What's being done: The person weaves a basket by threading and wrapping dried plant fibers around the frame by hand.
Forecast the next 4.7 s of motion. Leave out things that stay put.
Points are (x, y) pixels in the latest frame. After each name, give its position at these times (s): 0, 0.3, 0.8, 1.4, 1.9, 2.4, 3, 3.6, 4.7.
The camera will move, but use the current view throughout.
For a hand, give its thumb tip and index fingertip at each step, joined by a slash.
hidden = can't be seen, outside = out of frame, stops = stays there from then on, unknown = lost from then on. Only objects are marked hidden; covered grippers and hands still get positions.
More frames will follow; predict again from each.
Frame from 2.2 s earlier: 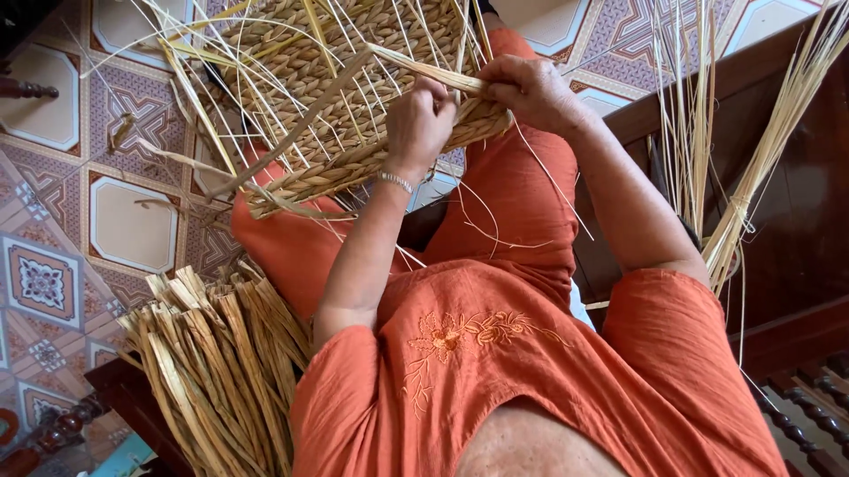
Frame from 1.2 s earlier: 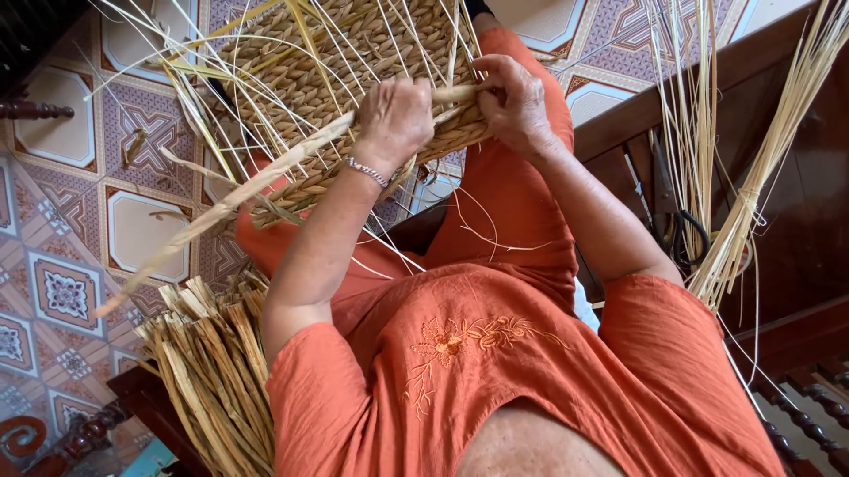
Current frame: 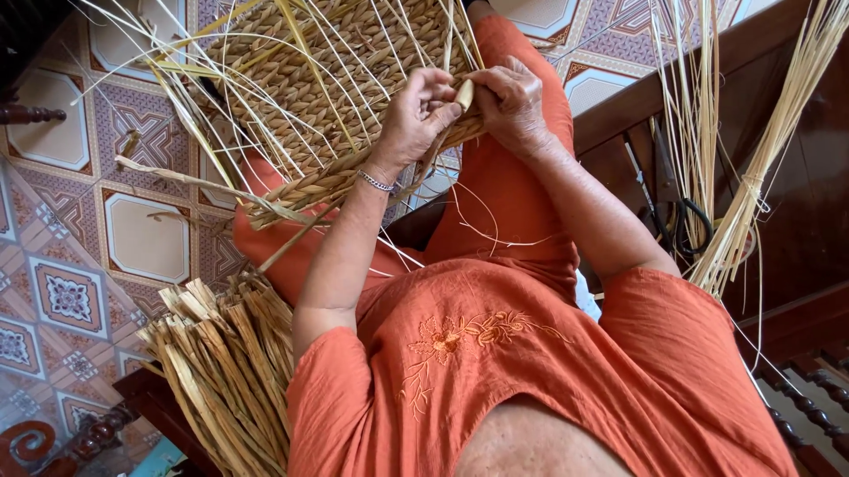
dried plant fiber strand: (358, 188) (353, 190) (344, 202) (374, 34) (346, 51) (296, 132) (323, 168) (308, 177) (393, 190)
dried plant fiber strand: (265, 203) (265, 203) (265, 203) (265, 203) (299, 210) (301, 220) (318, 228) (307, 58) (275, 94)
left hand: (459, 107)/(448, 87) (472, 111)/(467, 85) (452, 89)/(454, 86) (449, 66)/(439, 73) (405, 108)/(439, 111) (402, 127)/(402, 132) (419, 201)/(399, 174) (433, 79)/(424, 86) (378, 131)/(360, 114)
right hand: (477, 83)/(470, 79) (476, 85)/(470, 79) (472, 88)/(466, 82) (472, 86)/(470, 80) (460, 81)/(458, 80) (460, 78)/(464, 77) (443, 80)/(438, 74) (454, 94)/(462, 93) (430, 118)/(435, 99)

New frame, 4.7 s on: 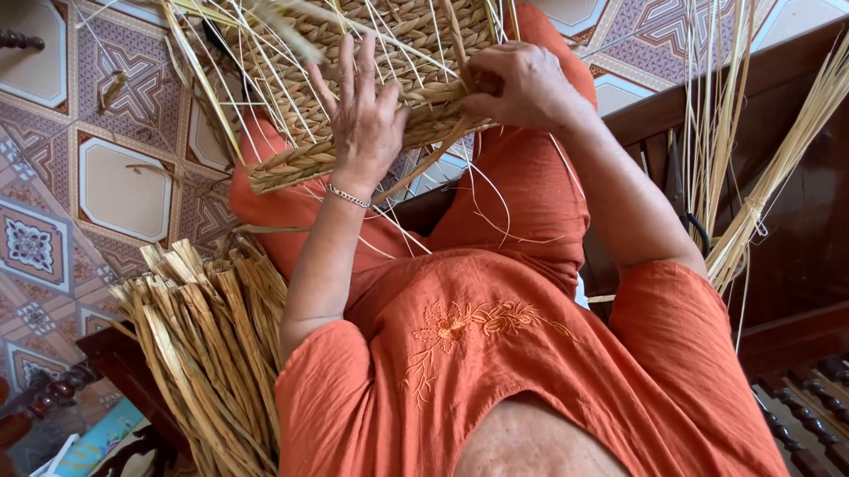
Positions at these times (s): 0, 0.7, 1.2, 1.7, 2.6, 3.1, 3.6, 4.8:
dried plant fiber strand: (418, 170) (416, 159) (279, 49) (399, 36) (299, 148) (275, 178) (315, 182) (306, 199)
dried plant fiber strand: (312, 53) (304, 145) (334, 77) (244, 130) (288, 156) (281, 123) (336, 41) (367, 198)
left hand: (411, 108)/(396, 88) (401, 186)/(377, 145) (406, 103)/(411, 94) (396, 62)/(412, 75) (402, 157)/(379, 130) (374, 118)/(367, 111) (384, 56)/(392, 65) (403, 172)/(391, 136)
right hand: (467, 101)/(475, 83) (472, 58)/(471, 21) (457, 81)/(458, 76) (455, 72)/(451, 68) (450, 59)/(440, 30) (436, 88)/(434, 82) (441, 75)/(442, 71) (439, 63)/(431, 65)

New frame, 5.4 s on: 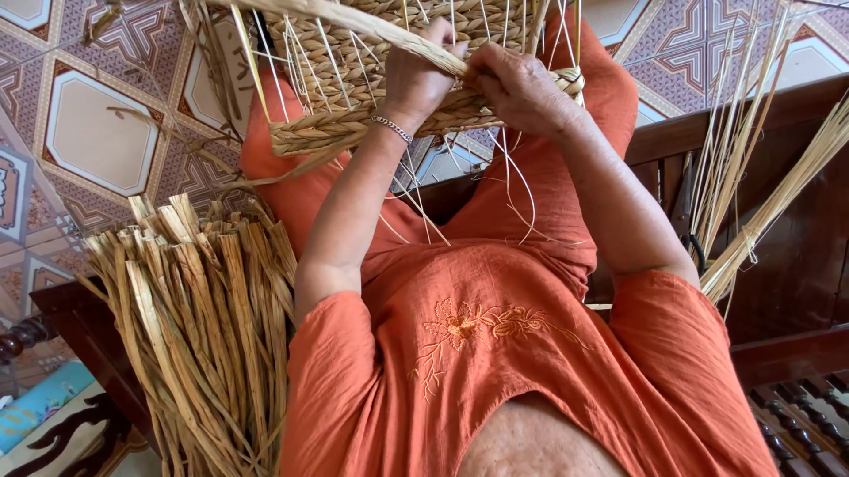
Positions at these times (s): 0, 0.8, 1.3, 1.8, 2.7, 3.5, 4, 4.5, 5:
dried plant fiber strand: (358, 23) (326, 122) (402, 101) (327, 142) (395, 155) (359, 58) (417, 64) (337, 74) (321, 112)
dried plant fiber strand: (325, 156) (393, 163) (370, 125) (348, 53) (397, 100) (375, 124) (306, 169) (374, 153) (369, 140)
left hand: (462, 48)/(451, 54) (395, 116)/(387, 112) (375, 132)/(349, 132) (448, 47)/(433, 47) (380, 90)/(373, 90) (354, 84)/(342, 69) (415, 28)/(411, 26) (366, 98)/(369, 103) (337, 131)/(317, 125)
right hand: (481, 77)/(475, 70) (457, 58)/(469, 72) (456, 64)/(451, 60) (460, 78)/(461, 74) (441, 78)/(452, 83) (427, 84)/(427, 76) (427, 75)/(439, 88) (414, 70)/(427, 52) (419, 66)/(411, 54)

